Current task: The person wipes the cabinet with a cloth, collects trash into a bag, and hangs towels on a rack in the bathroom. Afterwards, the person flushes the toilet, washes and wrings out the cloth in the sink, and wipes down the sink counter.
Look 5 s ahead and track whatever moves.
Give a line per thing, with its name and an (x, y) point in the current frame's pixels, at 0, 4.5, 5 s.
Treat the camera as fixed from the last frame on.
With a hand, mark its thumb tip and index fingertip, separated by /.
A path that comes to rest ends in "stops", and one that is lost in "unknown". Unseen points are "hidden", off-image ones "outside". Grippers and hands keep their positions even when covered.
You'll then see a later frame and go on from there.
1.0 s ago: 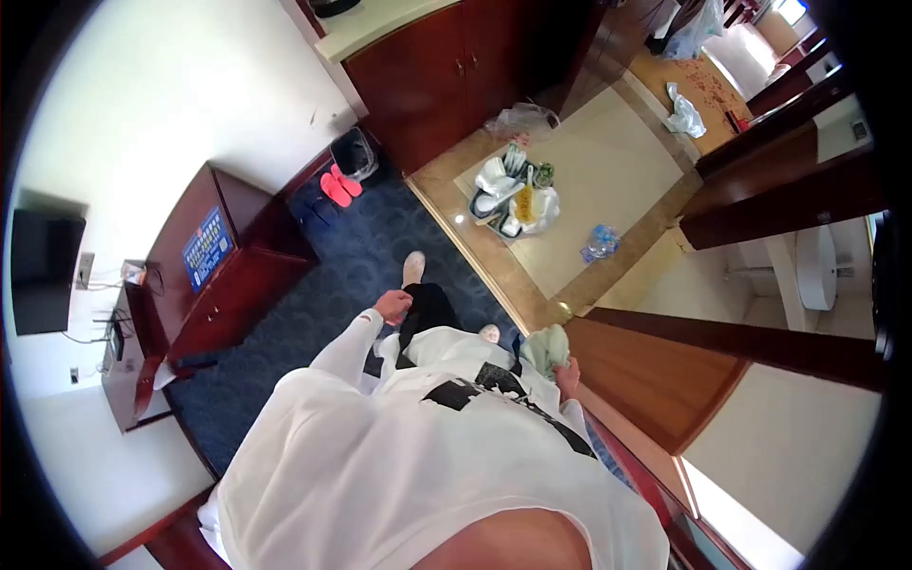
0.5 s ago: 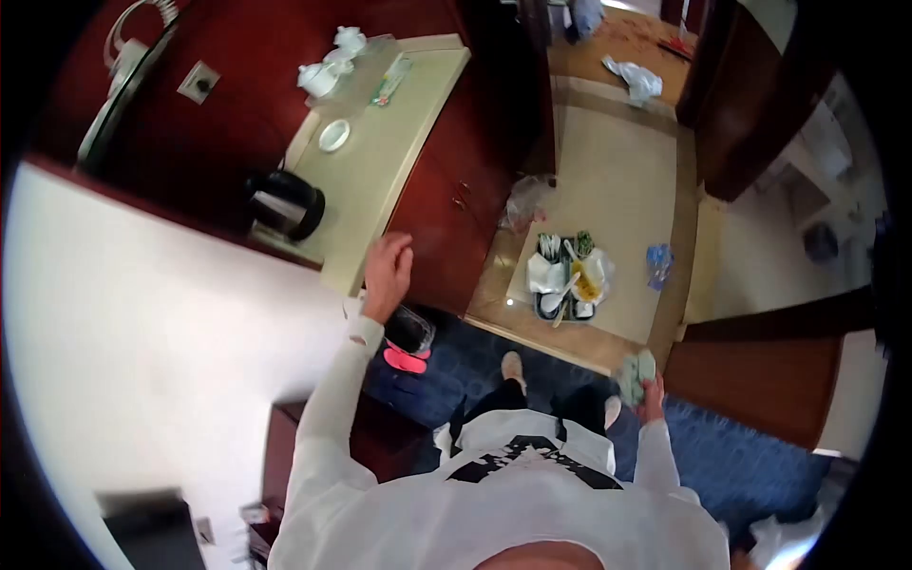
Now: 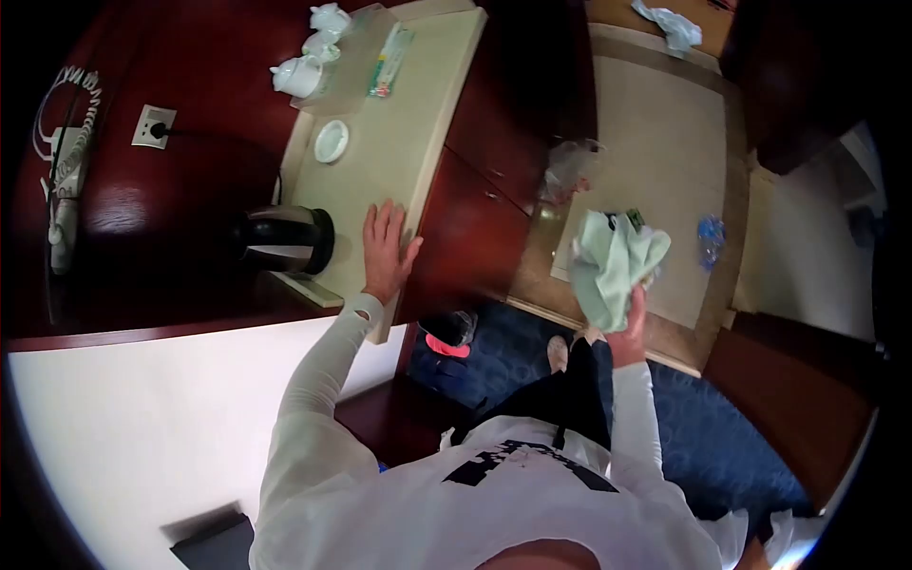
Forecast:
light green cloth: (613, 266) (476, 120) (525, 160)
left hand: (416, 239)/(400, 208) (422, 243)/(421, 216) (453, 223)/(430, 208)
right hand: (638, 283)/(618, 261) (484, 143)/(479, 129) (521, 165)/(526, 160)

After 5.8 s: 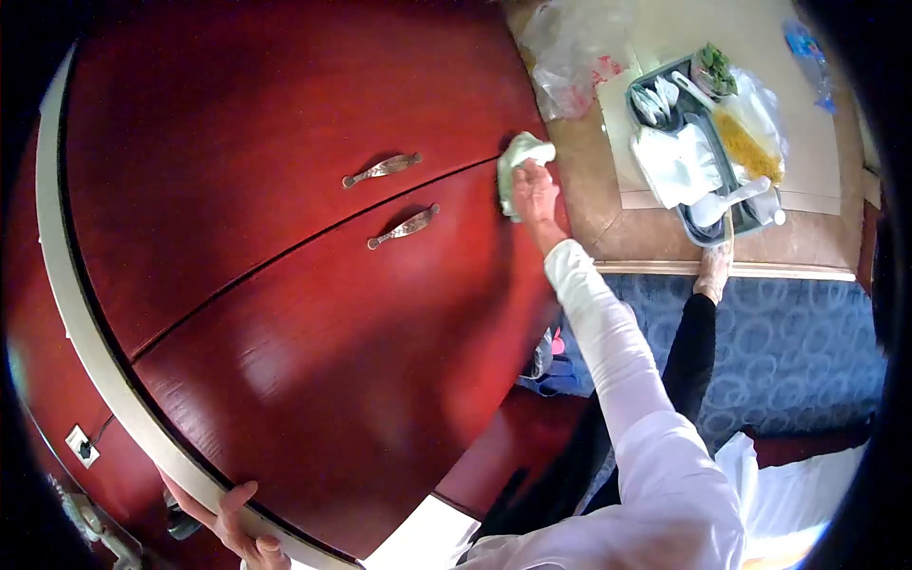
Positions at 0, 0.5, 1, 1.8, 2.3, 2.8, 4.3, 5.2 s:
light green cloth: (519, 164) (150, 452) (471, 178) (359, 426) (198, 443) (137, 357) (564, 294) (508, 288)
left hand: (257, 543)/(247, 494) (241, 532)/(212, 487) (245, 549)/(247, 492) outside/(162, 488) outside/(150, 486) (198, 567)/(155, 481) outside/(174, 477) outside/(167, 477)
right hand: (516, 169)/(517, 169) (214, 516)/(178, 487) (489, 207)/(491, 201) (360, 453)/(359, 408) (241, 508)/(221, 475) (174, 384)/(123, 348) (554, 312)/(554, 305) (498, 328)/(502, 318)

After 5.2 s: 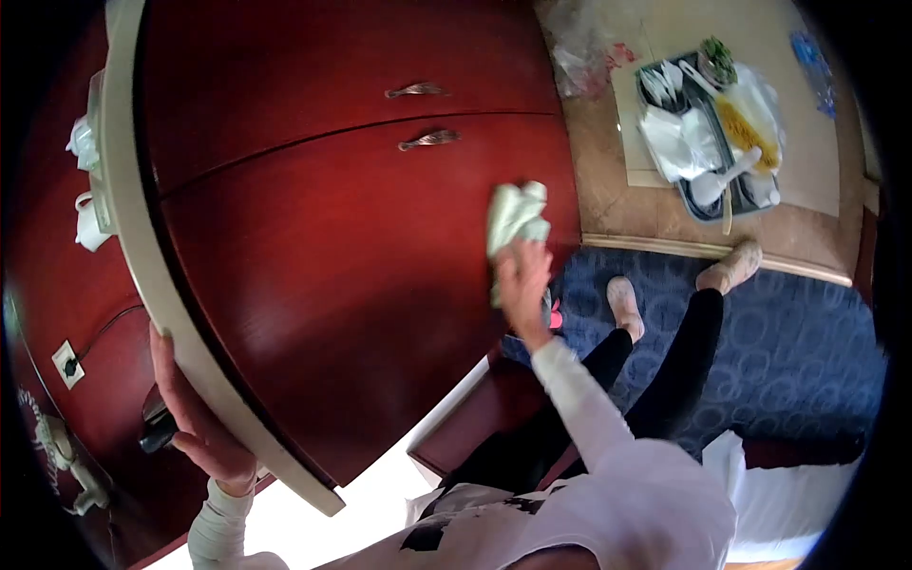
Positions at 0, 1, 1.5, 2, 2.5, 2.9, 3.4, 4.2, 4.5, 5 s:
light green cloth: (516, 221) (148, 49) outside hidden hidden hidden hidden hidden hidden hidden
left hand: (168, 449)/(154, 331) (193, 446)/(149, 349) (180, 446)/(145, 346) (201, 450)/(179, 353) (48, 328)/(48, 266) unknown
right hand: (504, 257)/(508, 249) (143, 96)/(149, 57) outside unknown

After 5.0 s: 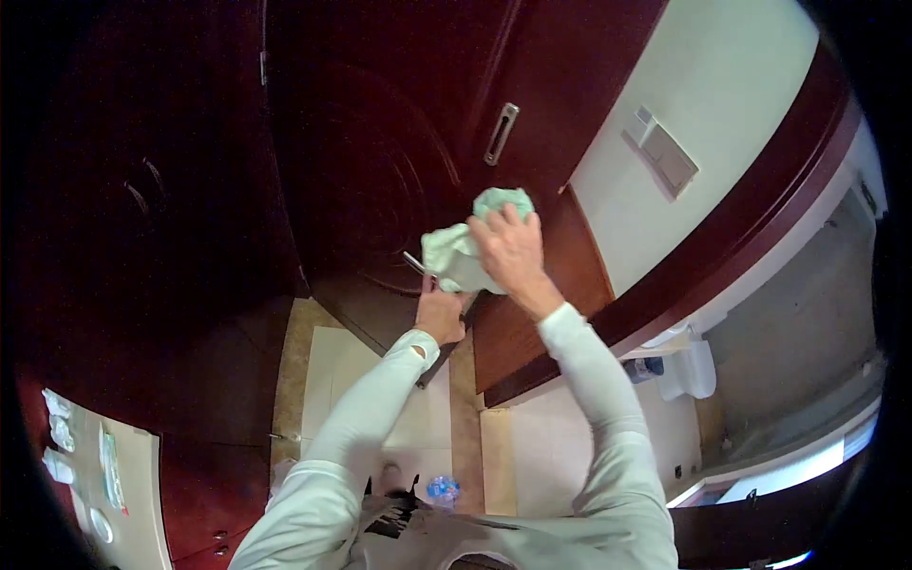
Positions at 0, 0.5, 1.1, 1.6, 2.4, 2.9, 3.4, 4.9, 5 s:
light green cloth: (470, 242) (498, 190) (403, 45) (368, 84) (255, 200) hidden hidden (146, 154) (120, 127)
dark red room door with lever handle: (406, 142) (380, 134) (347, 128) (346, 150) (267, 125) stops
tall dark red wardrobe door: (93, 292) (93, 292) (93, 292) (93, 292) (93, 292) (93, 292) (93, 292) (51, 255) (57, 245)
left hand: (459, 326)/(468, 291) (443, 307)/(447, 290) (424, 286)/(443, 272) (425, 295)/(449, 269) (422, 298)/(435, 285) (232, 346)/(225, 338) unknown
right hand: (483, 236)/(476, 219) (509, 194)/(498, 175) (421, 43)/(403, 29) (383, 92)/(370, 85) (254, 190)/(246, 188) unknown

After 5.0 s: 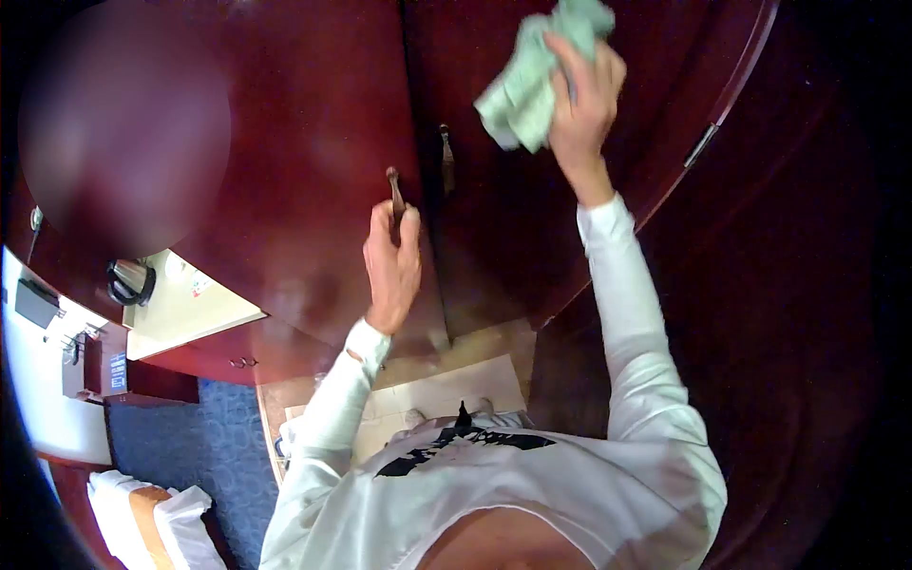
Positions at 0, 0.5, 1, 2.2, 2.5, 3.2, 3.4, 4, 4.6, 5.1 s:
light green cloth: (536, 78) (462, 165) (601, 91) (435, 264) (334, 227) (513, 238) (579, 225) (345, 301) (263, 258) (316, 329)
tall dark red wardrobe door: (306, 150) (221, 296) (262, 334) (361, 97) stops
left hand: (410, 214)/(404, 214) (349, 369)/(363, 364) (343, 383)/(356, 381) (364, 253)/(361, 240) (319, 348)/(322, 339) (313, 421)/(317, 416) (330, 431)/(334, 427) (358, 453)/(359, 446) (355, 523)/(355, 516) (370, 505)/(371, 500)
right hand: (552, 70)/(546, 43) (440, 199)/(440, 182) (599, 96)/(621, 76) (420, 258)/(443, 241) (317, 253)/(322, 226) (518, 242)/(531, 220) (573, 225)/(571, 222) (345, 282)/(334, 286) (290, 260)/(264, 274) (330, 334)/(323, 335)

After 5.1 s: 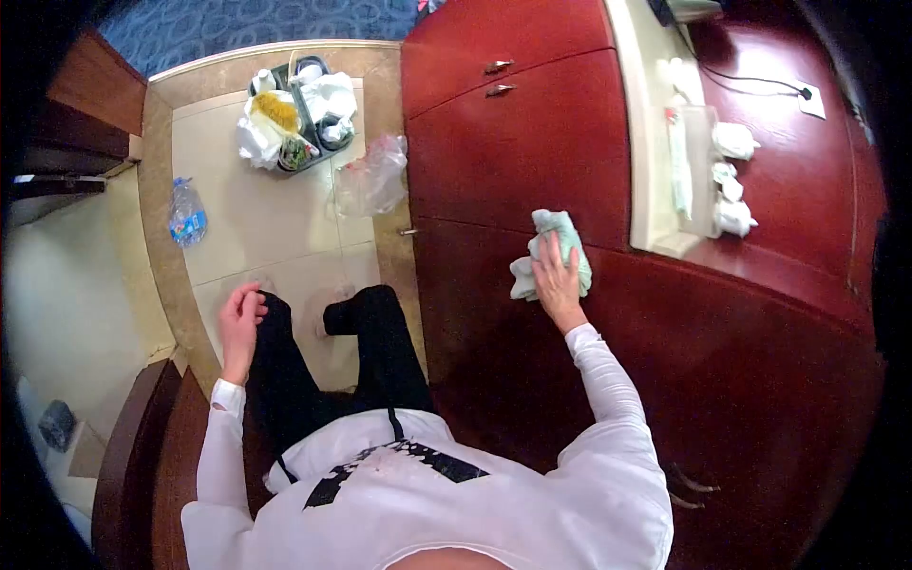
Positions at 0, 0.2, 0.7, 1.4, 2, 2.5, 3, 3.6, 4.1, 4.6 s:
light green cloth: (550, 254) (497, 242) (428, 226) (490, 211) (425, 268) (499, 282) (420, 200) (422, 275) (423, 392) (421, 318)
left hand: (251, 291)/(256, 285) (286, 252)/(291, 247) (334, 189)/(337, 188) (344, 201)/(348, 200) (334, 209)/(338, 208) (349, 213)/(353, 213) (344, 228)/(351, 227) (339, 230)/(346, 228) (325, 233)/(331, 233) (334, 236)/(340, 236)
right hand: (540, 272)/(539, 260) (491, 257)/(488, 242) (417, 240)/(413, 227) (482, 224)/(477, 208) (415, 281)/(414, 275) (491, 290)/(486, 277) (412, 210)/(409, 203) (414, 285)/(411, 277) (435, 391)/(438, 390) (421, 310)/(420, 306)

